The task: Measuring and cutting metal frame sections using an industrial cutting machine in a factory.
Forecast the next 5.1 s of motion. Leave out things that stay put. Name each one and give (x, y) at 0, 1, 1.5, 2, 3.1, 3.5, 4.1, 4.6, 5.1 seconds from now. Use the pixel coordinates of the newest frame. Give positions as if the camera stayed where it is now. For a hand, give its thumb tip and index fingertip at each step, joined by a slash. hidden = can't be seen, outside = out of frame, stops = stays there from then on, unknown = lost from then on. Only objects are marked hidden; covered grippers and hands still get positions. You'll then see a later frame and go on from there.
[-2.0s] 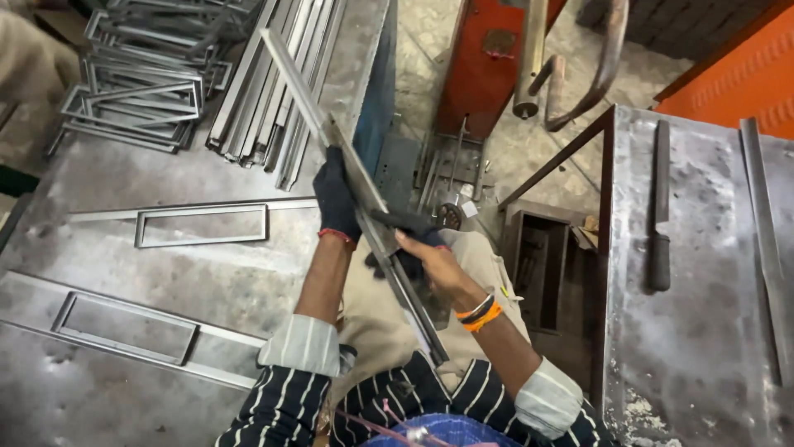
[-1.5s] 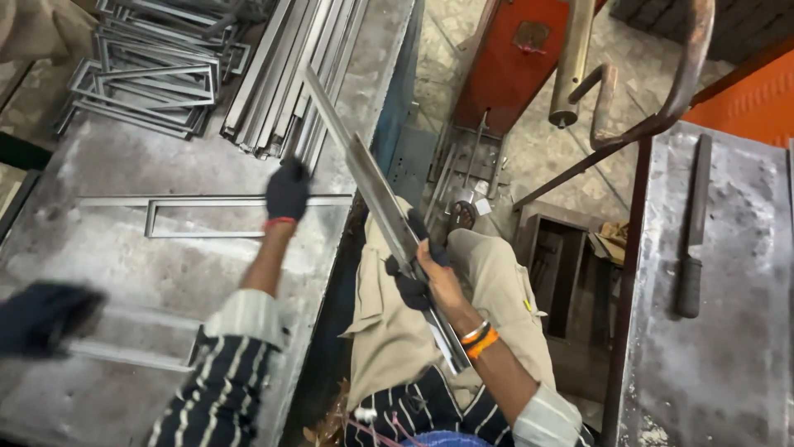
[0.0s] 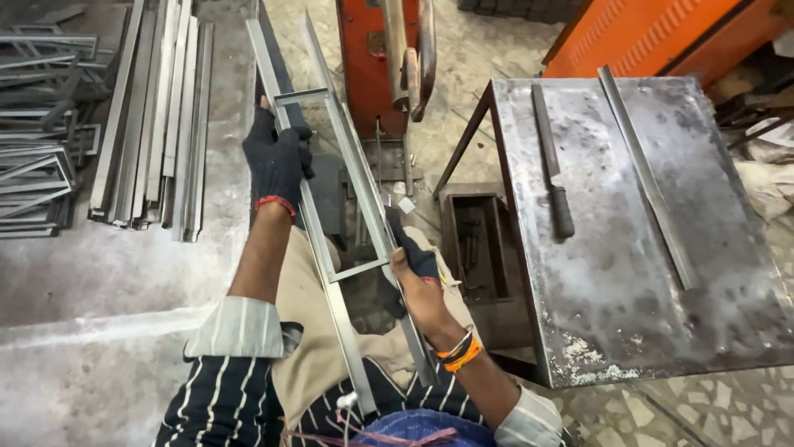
flat metal gauge plate with rod: (371, 186) (438, 173) (437, 201) (435, 132) (441, 74) (440, 154) (390, 163) (352, 171) (254, 314)
long metal angle strip: (368, 211) (432, 192) (429, 212) (427, 144) (431, 86) (432, 169) (428, 214) (343, 195) (164, 311)
rectangular metal frame with side rail: (328, 184) (406, 146) (401, 165) (395, 99) (400, 50) (404, 135) (401, 189) (309, 173) (98, 328)
left hand: (293, 133)/(271, 91) (376, 146)/(361, 102) (376, 172)/(360, 130) (384, 140)/(384, 133) (392, 77)/(389, 71) (385, 175)/(392, 164) (374, 234)/(381, 216) (309, 223)/(289, 185) (123, 327)/(110, 330)
right hand: (397, 250)/(384, 242) (444, 231)/(444, 195) (442, 259)/(443, 226) (434, 184)/(426, 180) (450, 121)/(435, 150) (442, 209)/(424, 201) (420, 281)/(406, 266) (348, 221)/(370, 232) (275, 320)/(286, 322)

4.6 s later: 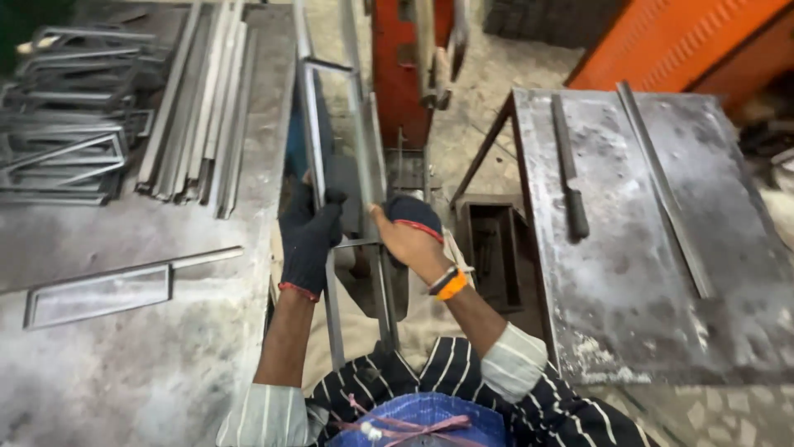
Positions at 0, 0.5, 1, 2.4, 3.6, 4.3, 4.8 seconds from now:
flat metal gauge plate with rod: (377, 161) (274, 291) (299, 214) (346, 224) (337, 119) (304, 203) (282, 222)
long metal angle strip: (368, 180) (190, 285) (84, 382) hidden hidden hidden hidden
rectangular metal frame with side rail: (340, 155) (130, 294) (76, 408) hidden hidden hidden hidden
long metal angle strip: hidden hidden hidden (271, 167) (326, 128) (300, 217) (288, 244)
left hand: (334, 205)/(318, 169) (151, 297)/(138, 299) (159, 305)/(137, 304) (295, 260)/(257, 240) (360, 234)/(356, 217) (274, 181)/(298, 190) (242, 212)/(268, 234)
right hand: (370, 208)/(390, 221) (294, 297)/(303, 302) (316, 246)/(315, 246) (355, 256)/(347, 255) (340, 159)/(343, 137) (342, 240)/(333, 238) (329, 246)/(315, 282)

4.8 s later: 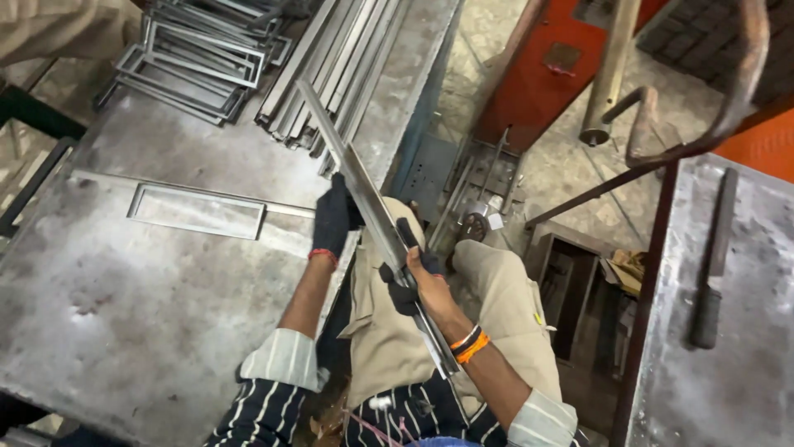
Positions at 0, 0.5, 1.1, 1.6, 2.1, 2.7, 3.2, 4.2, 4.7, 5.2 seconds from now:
flat metal gauge plate with rod: (376, 205) (386, 215) (423, 207) (449, 185) (510, 203) (622, 265) (635, 225) (634, 182) (680, 113) (655, 112)
long metal angle strip: (375, 230) (383, 237) (443, 239) (510, 241) (622, 287) (731, 362) (777, 311) outside outside (767, 146)
rectangular metal frame with side rail: (196, 211) (250, 233) (261, 228) (407, 140) (503, 199) (749, 312) (768, 244) outside outside (748, 93)
left hand: (336, 177)/(352, 206) (282, 229)/(274, 212) (257, 193)/(243, 179) (374, 110)/(357, 72) (448, 151)/(450, 108) (537, 227)/(532, 161) (565, 197)/(568, 130) (581, 151)/(591, 142) (620, 84)/(611, 79) (623, 92)/(618, 81)
right hand: (415, 249)/(386, 276) (421, 250)/(395, 270) (454, 252)/(425, 254) (468, 257)/(434, 251) (517, 271)/(506, 243) (597, 349)/(592, 305) (619, 296)/(610, 254) (613, 238)/(590, 227) (652, 167)/(624, 160) (621, 188)/(595, 216)

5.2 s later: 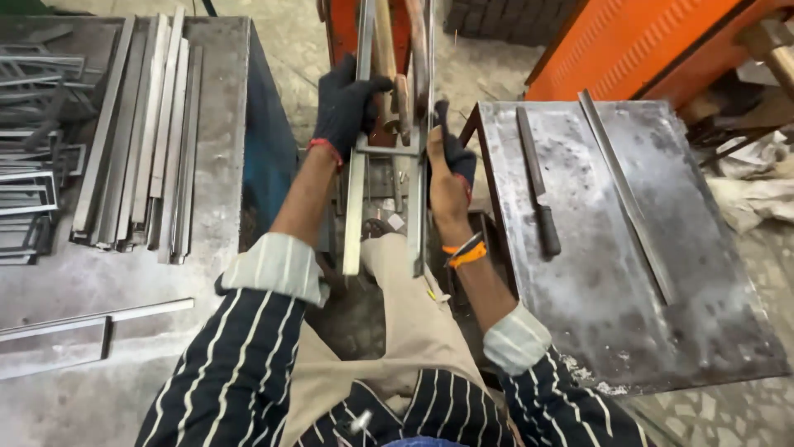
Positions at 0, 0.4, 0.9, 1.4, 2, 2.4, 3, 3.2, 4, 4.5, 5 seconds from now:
flat metal gauge plate with rod: (429, 87) (425, 193) hidden hidden (311, 189) (294, 286) (293, 246) (301, 243) (318, 261) (324, 265) (320, 231)
long metal angle strip: (421, 99) (423, 218) (435, 270) (422, 280) (295, 259) (159, 276) outside outside outside hidden hidden
rectangular metal frame with side rail: (392, 68) (389, 193) (402, 240) (388, 245) (255, 227) (119, 281) outside outside outside hidden hidden
long metal angle strip: hidden hidden hidden hidden hidden hidden hidden hidden (226, 189) (227, 211) (236, 132)
left hand: (386, 84)/(381, 76) (377, 190)/(372, 157) (367, 217)/(369, 207) (357, 219)/(361, 209) (264, 196)/(261, 180) (153, 270)/(135, 280) (73, 391)/(36, 406) (180, 291)/(183, 293) (263, 295)/(251, 298) (261, 291)/(256, 279) (267, 199)/(278, 196)
right hand: (436, 154)/(435, 183) (430, 255)/(421, 234) (419, 293)/(408, 281) (405, 299)/(388, 289) (321, 228)/(346, 236) (319, 304)/(311, 302) (313, 277)/(301, 271) (321, 274)/(311, 270) (333, 286)/(323, 286) (341, 290)/(334, 292) (324, 252)/(331, 253)

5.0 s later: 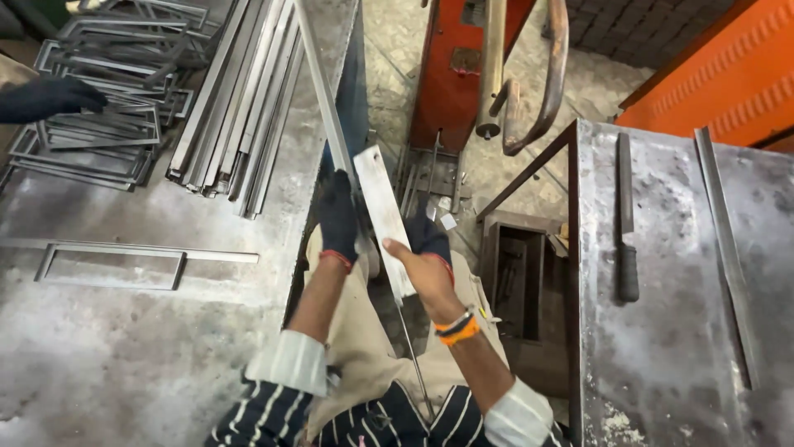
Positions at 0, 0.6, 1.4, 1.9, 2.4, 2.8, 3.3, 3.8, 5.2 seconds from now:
flat metal gauge plate with rod: (386, 221) (398, 122) (336, 200) (336, 229) (363, 226) (380, 223) (388, 204) (409, 190) (532, 214)
long metal angle strip: (328, 106) (385, 135) (338, 224) (342, 256) (366, 252) (380, 250) (384, 234) (405, 212) (516, 231)
rectangular metal frame with side rail: (110, 267) (110, 267) (110, 267) (110, 267) (200, 268) (224, 293) (269, 193) (380, 175) (549, 206)
left hand: (341, 177)/(351, 176) (405, 266)/(390, 246) (312, 175)/(338, 189) (241, 240)/(204, 238) (233, 258)/(217, 246) (232, 271)/(219, 272) (250, 179)/(237, 149) (349, 160)/(345, 131) (466, 199)/(456, 142)
right hand: (386, 244)/(391, 245) (390, 162)/(394, 134) (377, 246)/(363, 247) (373, 250)/(348, 281) (393, 251)/(370, 280) (409, 254)/(386, 278) (413, 249)/(382, 275) (429, 254)/(414, 258) (531, 278)/(529, 242)

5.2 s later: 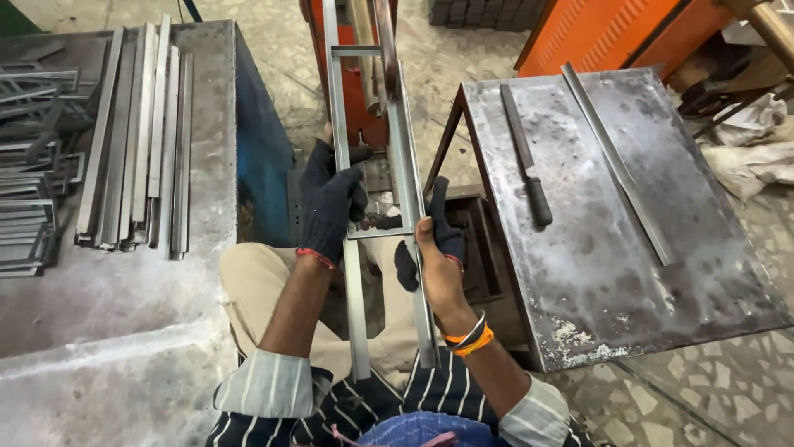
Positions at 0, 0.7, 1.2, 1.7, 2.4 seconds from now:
flat metal gauge plate with rod: (414, 168) (402, 136) (402, 109) (398, 63) hidden
long metal angle strip: (406, 186) (397, 153) (397, 124) (393, 76) (389, 161)
rectangular metal frame with side rail: (371, 142) (359, 90) (354, 66) (348, 37) (352, 115)
left hand: (353, 171)/(329, 122) (348, 131)/(353, 120) (345, 105)/(352, 89) (345, 69)/(351, 62) (344, 151)/(352, 144)
right hand: (427, 222)/(425, 194) (409, 191)/(398, 192) (408, 155)/(399, 160) (399, 111)/(401, 95) (399, 213)/(400, 188)

